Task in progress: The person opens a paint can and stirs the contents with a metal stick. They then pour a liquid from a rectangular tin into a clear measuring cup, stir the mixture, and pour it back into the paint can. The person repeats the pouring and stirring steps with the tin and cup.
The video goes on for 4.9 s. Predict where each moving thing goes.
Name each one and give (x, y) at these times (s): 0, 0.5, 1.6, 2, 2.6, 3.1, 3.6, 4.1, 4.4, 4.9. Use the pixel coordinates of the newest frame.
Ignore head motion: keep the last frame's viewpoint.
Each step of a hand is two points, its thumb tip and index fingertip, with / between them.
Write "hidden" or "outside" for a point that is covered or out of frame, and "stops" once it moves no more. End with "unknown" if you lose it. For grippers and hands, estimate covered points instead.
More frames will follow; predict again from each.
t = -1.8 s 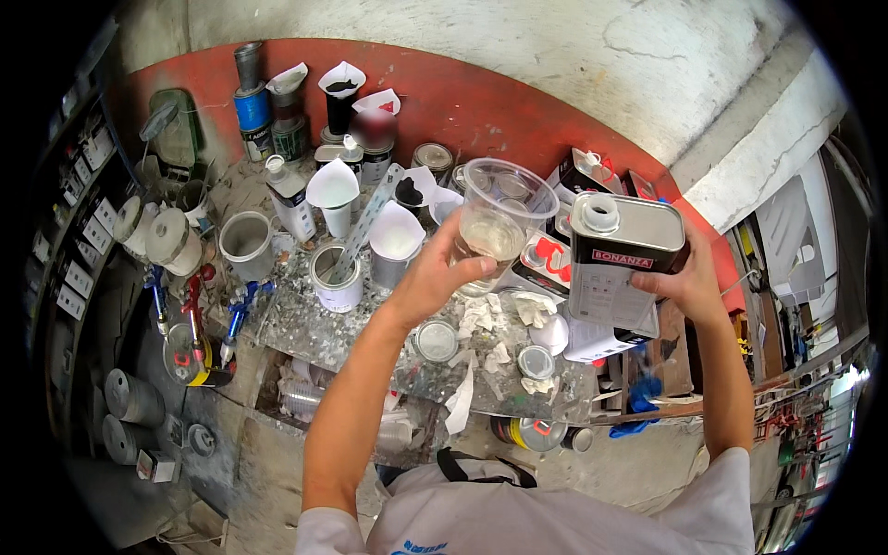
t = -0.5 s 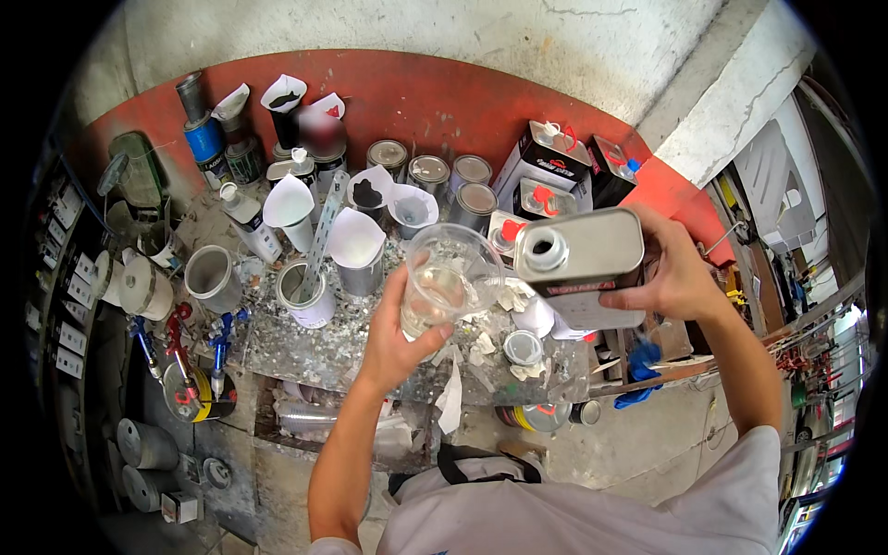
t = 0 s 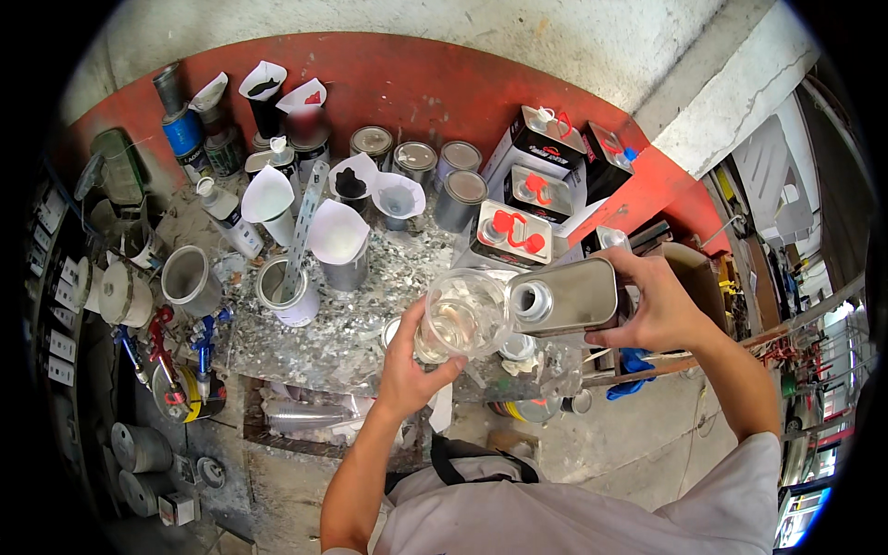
clear plastic measuring cup: (463, 316) (473, 322) (475, 322) (475, 323) (425, 344) (350, 317) (352, 322) (358, 333) (375, 364) (408, 392)
small rectangular Bonanza tin: (566, 297) (562, 306) (562, 306) (562, 307) (519, 343) (490, 332) stops
red screw cap: (534, 243) (534, 243) (534, 243) (534, 243) (534, 243) (534, 243) (534, 243) (538, 239) (511, 264) (487, 297)
left hand: (460, 361)/(433, 298) (467, 366)/(441, 304) (468, 364)/(447, 302) (468, 366)/(446, 304) (435, 380)/(414, 324) (369, 338)/(343, 304) (374, 340)/(349, 303) (380, 352)/(354, 314) (399, 381)/(372, 340) (422, 410)/(403, 370)
right hand: (595, 337)/(586, 268) (597, 339)/(582, 274) (602, 341)/(590, 281) (601, 343)/(589, 283) (529, 374)/(540, 325) (482, 349)/(510, 330) (479, 361)/(516, 326) (536, 256)/(545, 239) (516, 292)/(515, 270) (497, 322)/(496, 302)

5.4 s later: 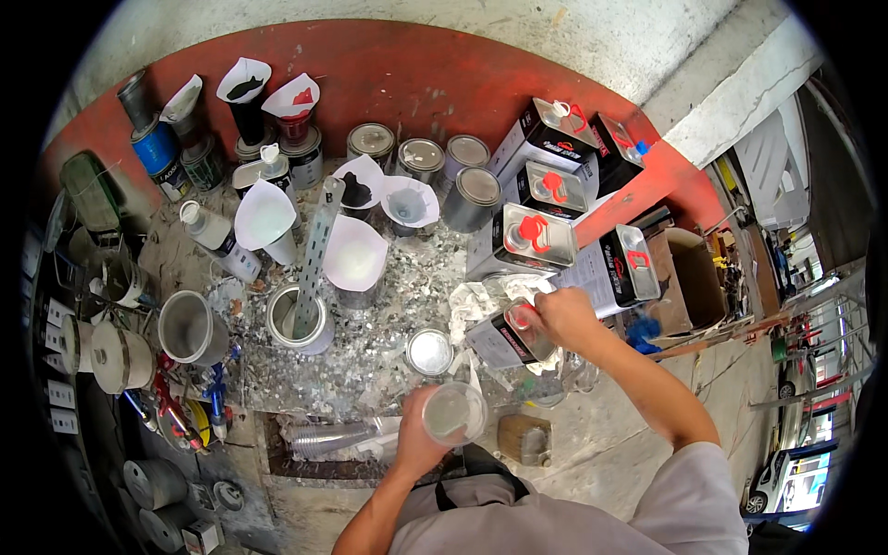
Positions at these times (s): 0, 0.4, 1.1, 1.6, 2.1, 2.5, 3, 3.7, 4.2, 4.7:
clear plastic measuring cup: (454, 413) (463, 422) (459, 424) (456, 422) (450, 420) (450, 420) (444, 414) (439, 412) (434, 412) (428, 401)
red screw cap: (523, 318) (522, 314) (523, 317) (518, 315) (521, 315) (524, 319) (530, 318) (526, 316) (530, 312) (558, 241)
left hand: (463, 430)/(442, 392) (469, 439)/(450, 399) (467, 441)/(449, 403) (464, 438)/(445, 399) (461, 435)/(441, 398) (462, 434)/(440, 397) (458, 430)/(436, 393) (451, 429)/(427, 389) (448, 428)/(425, 389) (448, 417)/(420, 375)
right hand: (526, 322)/(536, 306) (521, 320)/(543, 313) (519, 312)/(545, 312) (517, 317)/(542, 313) (515, 318)/(532, 307) (525, 328)/(519, 312) (535, 327)/(521, 319) (528, 333)/(522, 320) (533, 319)/(523, 305) (564, 304)/(571, 277)

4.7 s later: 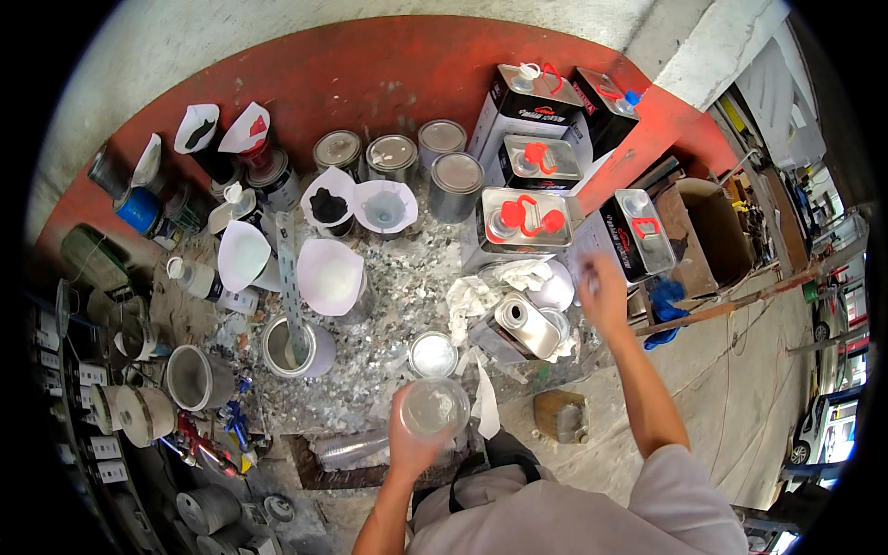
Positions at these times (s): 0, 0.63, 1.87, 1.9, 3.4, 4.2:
clear plastic measuring cup: (433, 409) (444, 372) (488, 365) (488, 365) (404, 396) (404, 415)
small rectangular Bonanza tin: (518, 330) (535, 340) (559, 368) (559, 368) (519, 321) (518, 318)
left hand: (456, 424)/(422, 384) (464, 395)/(422, 352) (499, 384)/(469, 341) (500, 384)/(469, 341) (443, 410)/(390, 369) (438, 427)/(391, 391)
right hand: (572, 287)/(577, 257) (529, 364)/(557, 323) (568, 400)/(575, 345) (568, 400)/(576, 345) (509, 336)/(544, 322) (557, 230)/(558, 210)

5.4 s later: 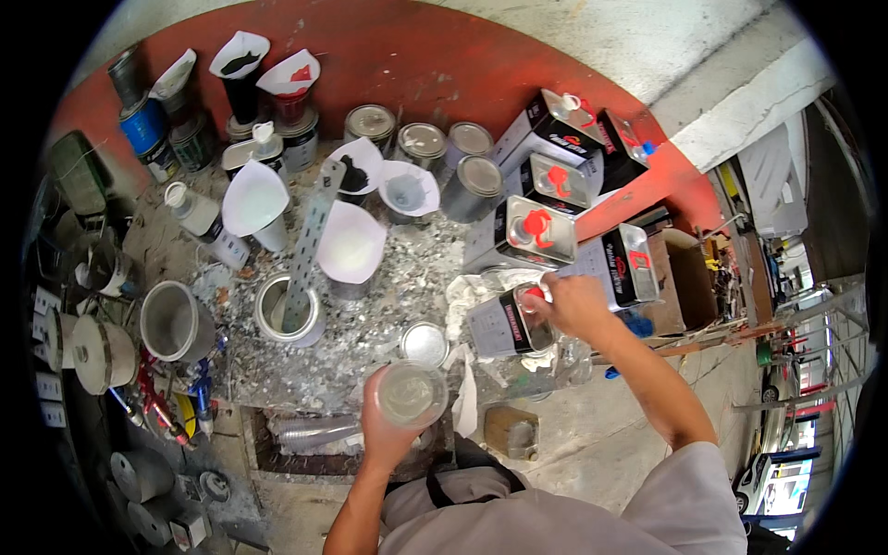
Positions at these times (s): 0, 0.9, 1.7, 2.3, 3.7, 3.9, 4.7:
clear plastic measuring cup: (411, 394) (419, 395) (426, 398) (426, 400) (434, 431) (422, 435) (275, 465)
small rectangular Bonanza tin: (508, 323) (508, 323) (508, 323) (506, 317) (638, 112) (644, 106) (644, 106)
red screw cap: (534, 296) (534, 297) (529, 298) (531, 298) (659, 81) (659, 80) (661, 67)
left hand: (435, 411)/(395, 368) (442, 415)/(404, 371) (449, 419)/(416, 375) (449, 419)/(416, 375) (470, 429)/(409, 410) (454, 438)/(399, 411) (302, 484)/(266, 441)
right hand: (530, 307)/(542, 294) (526, 300)/(547, 299) (528, 293)/(547, 293) (516, 316)/(546, 301) (665, 95)/(666, 86) (680, 88)/(683, 77) (307, 234)/(319, 226)

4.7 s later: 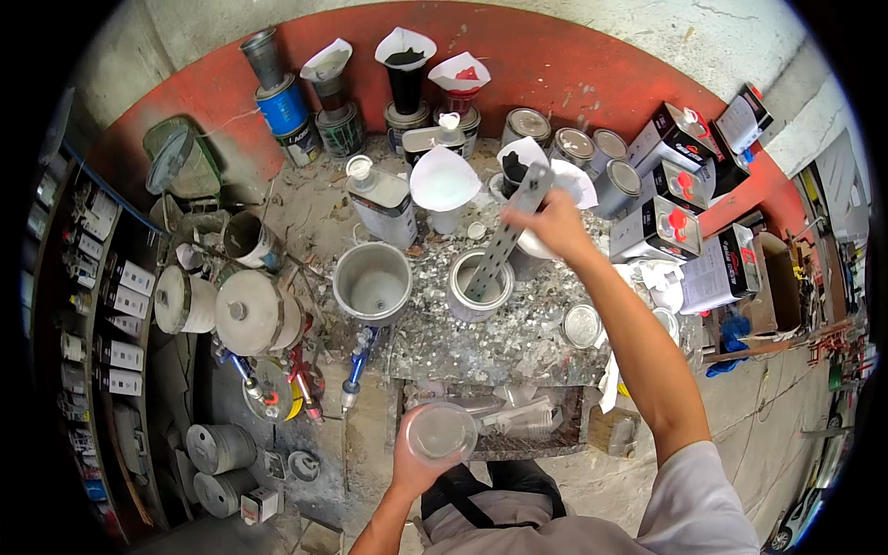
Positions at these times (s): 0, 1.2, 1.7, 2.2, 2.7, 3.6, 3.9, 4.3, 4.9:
clear plastic measuring cup: (441, 433) (445, 341) (454, 333) (466, 342) (480, 351) (481, 363) (471, 392) (393, 446) (337, 471)
perforated metal stirring stick: (509, 229) (524, 257) (593, 271) (599, 323) (569, 376) (548, 371) (508, 311) (334, 372) (246, 384)
left hand: (468, 452)/(435, 409) (467, 367)/(432, 324) (475, 356)/(439, 313) (486, 365)/(454, 318) (497, 375)/(466, 326) (501, 387)/(473, 338) (494, 413)/(474, 363) (418, 469)/(391, 416) (372, 498)/(339, 441)
right hand: (505, 215)/(510, 209) (510, 266)/(508, 261) (642, 257)/(633, 252) (561, 340)/(545, 322) (533, 379)/(512, 364) (515, 379)/(504, 363) (522, 357)/(521, 331) (496, 411)/(502, 419) (406, 401)/(412, 405)

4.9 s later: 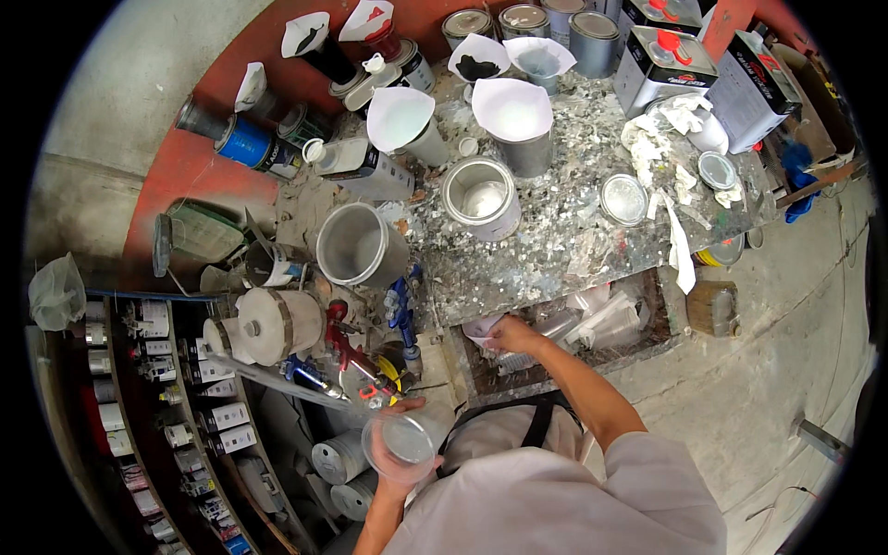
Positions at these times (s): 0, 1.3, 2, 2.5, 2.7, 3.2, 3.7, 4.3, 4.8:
clear plastic measuring cup: (405, 441) (402, 442) (403, 444) (408, 437) (418, 426) (449, 401) (459, 373) (456, 374) (504, 295)
perforated metal stirring stick: (291, 387) (280, 396) (282, 398) (298, 389) (331, 375) (398, 331) (412, 308) (405, 310) (480, 199)
open round white paint can: (481, 197) (481, 197) (481, 197) (481, 197) (481, 197) (481, 197) (481, 197) (481, 192) (577, 202)
white paper cone strainer: (481, 330) hidden hidden (519, 324) (533, 340) (354, 213) (349, 240) stops
left hand: (447, 461)/(401, 410) (446, 465)/(398, 409) (447, 464)/(398, 412) (451, 457)/(405, 407) (458, 441)/(414, 396) (485, 418)/(433, 375) (499, 385)/(440, 344) (495, 382)/(442, 346) (538, 317)/(481, 273)
right hand: (483, 344)/(491, 345) (466, 328)/(476, 322) (467, 328)/(476, 322) (533, 309)/(538, 303) (549, 328)/(547, 330) (406, 255)/(377, 247) (542, 216)/(544, 168) (489, 234)/(509, 166) (613, 267)/(601, 154)

